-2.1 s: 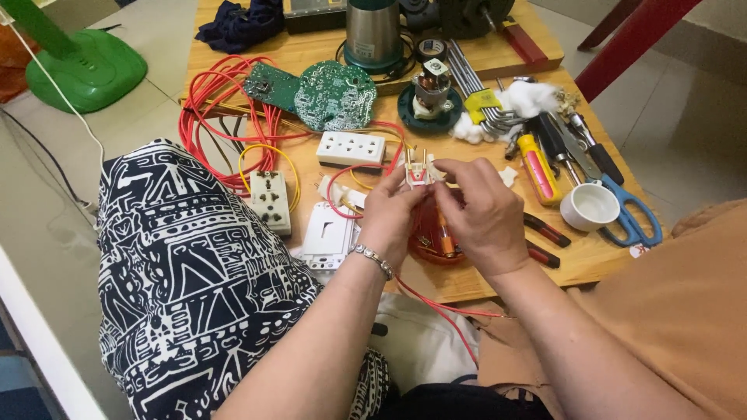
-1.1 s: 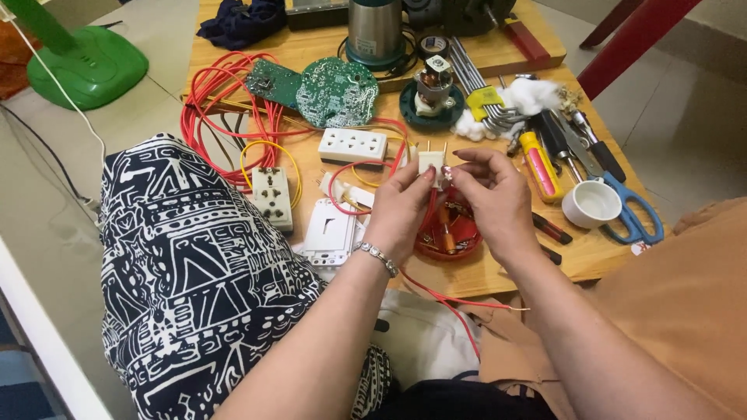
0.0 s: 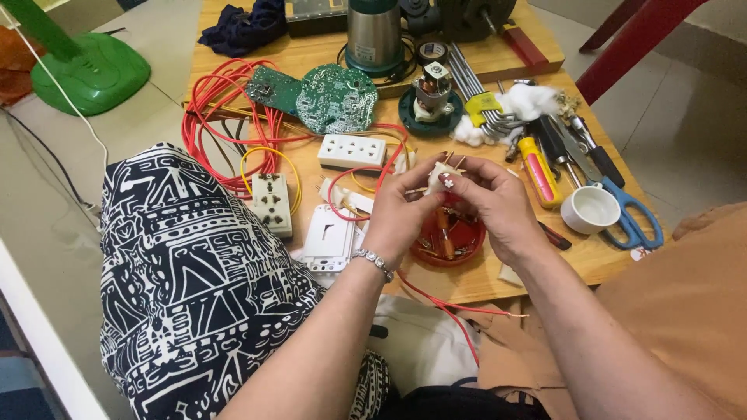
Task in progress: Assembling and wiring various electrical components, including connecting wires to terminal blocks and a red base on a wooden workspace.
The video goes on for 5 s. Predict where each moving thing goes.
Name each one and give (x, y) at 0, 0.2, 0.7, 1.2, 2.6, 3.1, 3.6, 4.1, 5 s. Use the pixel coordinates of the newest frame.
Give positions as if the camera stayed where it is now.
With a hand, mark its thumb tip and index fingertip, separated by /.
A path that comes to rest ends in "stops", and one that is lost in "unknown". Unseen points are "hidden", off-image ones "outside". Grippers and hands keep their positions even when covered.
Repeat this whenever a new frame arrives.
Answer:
white two-pin plug: (441, 176) (443, 178) (451, 179) (451, 183) (447, 185) (465, 177) (461, 178) (442, 174) (419, 169)
left hand: (445, 197)/(439, 155) (448, 200)/(439, 152) (453, 200)/(442, 156) (458, 207)/(444, 156) (446, 208)/(444, 195) (457, 210)/(447, 172) (460, 200)/(447, 172) (435, 190)/(427, 176) (422, 181)/(409, 176)
right hand: (438, 177)/(448, 160) (436, 181)/(446, 165) (443, 177)/(453, 169) (448, 179)/(454, 170) (444, 196)/(448, 174) (470, 167)/(473, 169) (462, 167)/(465, 170) (472, 167)/(465, 173) (464, 225)/(467, 225)

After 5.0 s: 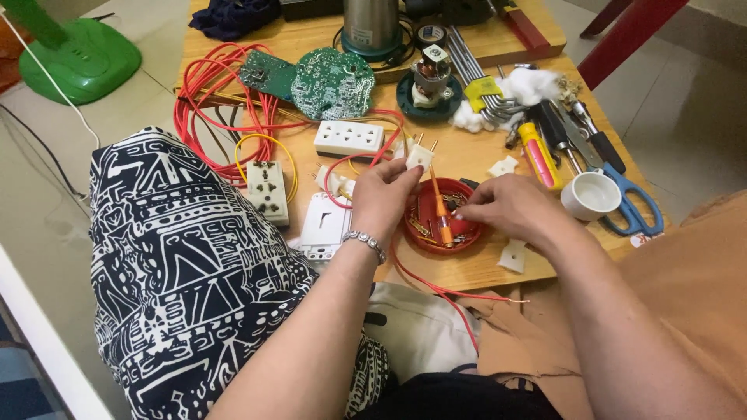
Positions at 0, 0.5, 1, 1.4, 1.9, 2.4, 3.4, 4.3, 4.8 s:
left hand: (421, 170)/(408, 164) (421, 171)/(409, 166) (421, 172)/(411, 166) (422, 173)/(411, 167) (422, 171)/(410, 165) (422, 170)/(409, 164) (425, 171)/(411, 165) (428, 179)/(418, 171) (437, 180)/(423, 163)
right hand: (464, 214)/(467, 214) (464, 213)/(474, 226) (474, 205)/(478, 217) (476, 217)/(463, 213) (477, 212)/(473, 212) (473, 205)/(473, 202) (474, 215)/(467, 214) (477, 203)/(475, 201) (471, 159)/(470, 178)

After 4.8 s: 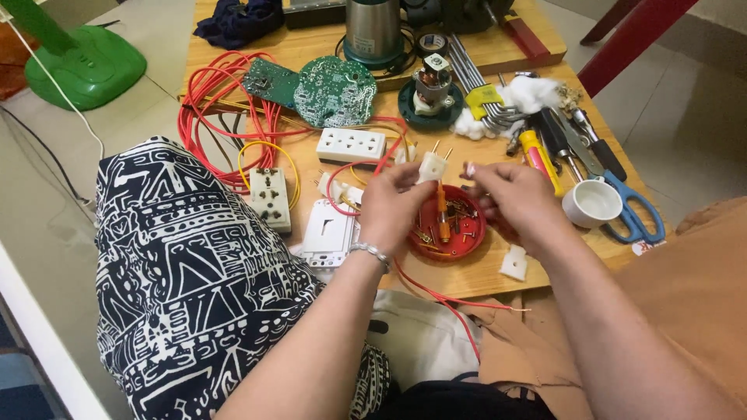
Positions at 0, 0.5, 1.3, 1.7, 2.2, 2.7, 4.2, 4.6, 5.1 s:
white two-pin plug: (433, 166) (449, 182) (438, 176) stops
left hand: (437, 188)/(423, 171) (440, 207)/(435, 156) (433, 197)/(427, 170) (435, 198)/(429, 172) (435, 197)/(430, 173) stops
right hand: (471, 167)/(470, 185) (462, 183)/(459, 177) (483, 221)/(477, 218) (480, 225)/(472, 221) (476, 222)/(475, 221) (481, 217)/(478, 215) (482, 217)/(483, 221) (487, 225)/(483, 226) (478, 228)/(473, 228)

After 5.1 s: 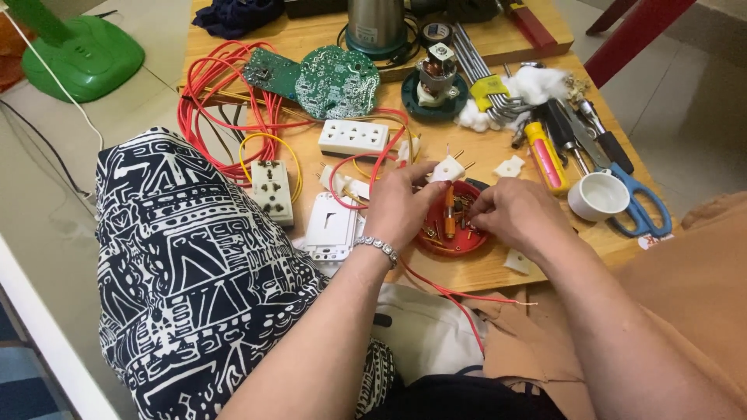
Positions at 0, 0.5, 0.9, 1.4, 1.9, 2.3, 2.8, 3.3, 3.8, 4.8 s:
right hand: (481, 222)/(476, 223) (482, 218)/(475, 215) (489, 214)/(488, 208) (490, 221)/(488, 220) (483, 222)/(481, 223) (479, 221)/(479, 220) (494, 218)/(488, 217) (464, 243)/(466, 242) (473, 221)/(477, 222) (485, 205)/(486, 205)

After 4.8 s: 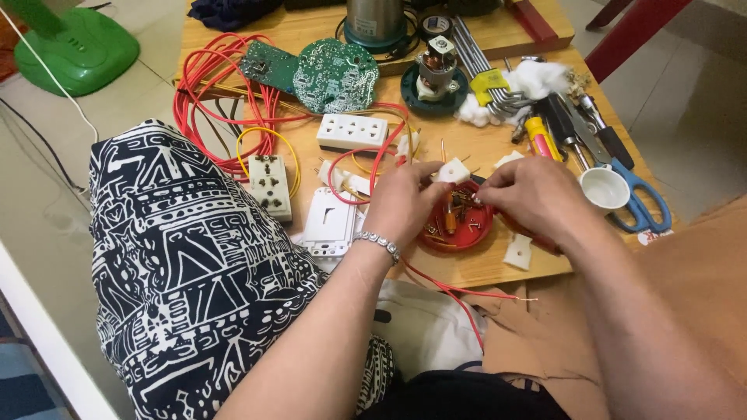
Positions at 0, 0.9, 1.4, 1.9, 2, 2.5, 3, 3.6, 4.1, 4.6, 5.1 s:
white two-pin plug: (453, 171) (463, 184) (462, 186) (467, 179) (470, 178) (442, 150) (415, 146) stops
small orange screwdriver: (449, 209) (449, 209) (449, 209) (449, 209) (449, 209) (449, 209) (449, 209) (461, 183) (462, 212) stops
left hand: (445, 191)/(443, 170) (455, 201)/(454, 178) (457, 205)/(456, 182) (455, 195)/(457, 171) (457, 194)/(462, 169) (445, 171)/(433, 156) (421, 159)/(405, 157) (422, 163)/(407, 159) (414, 157)/(402, 153) stops
right hand: (484, 199)/(485, 199) (481, 189)/(493, 185) (467, 191)/(487, 192) (485, 161)/(497, 172) (486, 156)/(491, 170) (485, 148)/(487, 161) (481, 210)/(474, 207) (465, 227)/(453, 219) (450, 220)/(436, 216) (457, 210)/(442, 206) (452, 214)/(442, 211)

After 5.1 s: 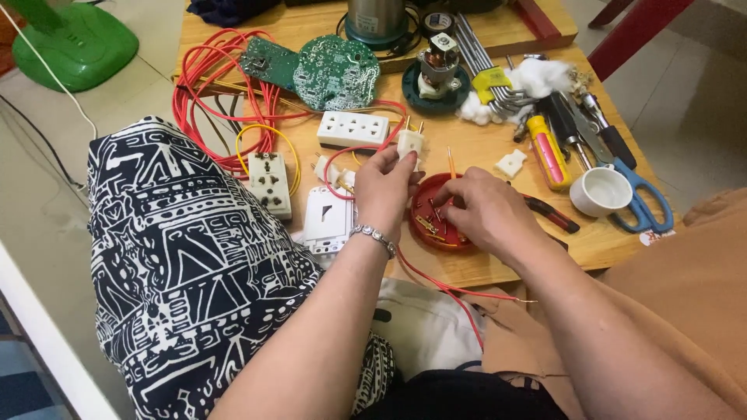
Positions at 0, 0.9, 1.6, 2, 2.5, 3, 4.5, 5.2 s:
white two-pin plug: (410, 142) (409, 148) (420, 152) (436, 160) (448, 162) (450, 164) (454, 163) (413, 151)
left hand: (412, 154)/(400, 151) (414, 159)/(400, 156) (422, 166)/(407, 161) (439, 175)/(427, 168) (456, 176)/(443, 172) (456, 178)/(446, 172) (453, 179)/(445, 172) (419, 162)/(403, 159)
right hand: (450, 211)/(439, 209) (455, 186)/(441, 179) (456, 181)/(455, 168) (462, 171)/(460, 162) (457, 168)/(462, 158) (452, 171)/(457, 161) (453, 161)/(472, 153) (487, 160)/(484, 146)

